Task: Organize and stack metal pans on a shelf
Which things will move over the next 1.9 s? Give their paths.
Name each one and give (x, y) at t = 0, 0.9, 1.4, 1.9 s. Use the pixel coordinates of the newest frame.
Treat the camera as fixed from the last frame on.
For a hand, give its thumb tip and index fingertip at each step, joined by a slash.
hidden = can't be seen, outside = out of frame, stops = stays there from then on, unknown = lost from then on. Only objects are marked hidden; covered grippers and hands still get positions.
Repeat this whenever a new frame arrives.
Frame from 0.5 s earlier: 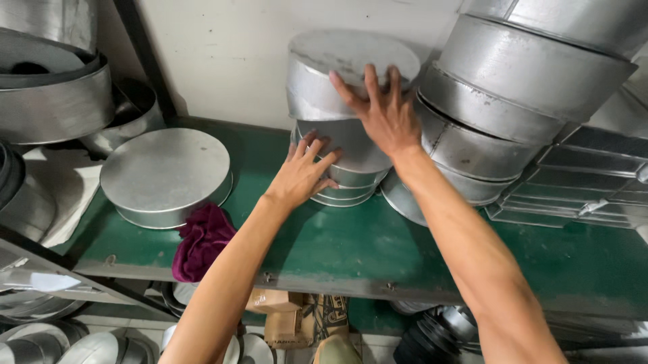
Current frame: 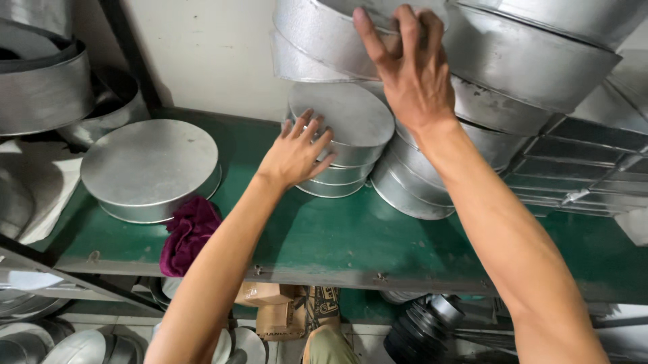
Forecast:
nested round metal pans: (349, 30) (375, 36) (356, 56) (349, 75)
left hand: (336, 154)/(328, 134) (325, 174)/(341, 129) (337, 164)/(325, 126) (334, 165)/(312, 124)
right hand: (402, 41)/(360, 18) (414, 63)/(379, 31) (361, 87)/(341, 64) (361, 123)/(339, 84)

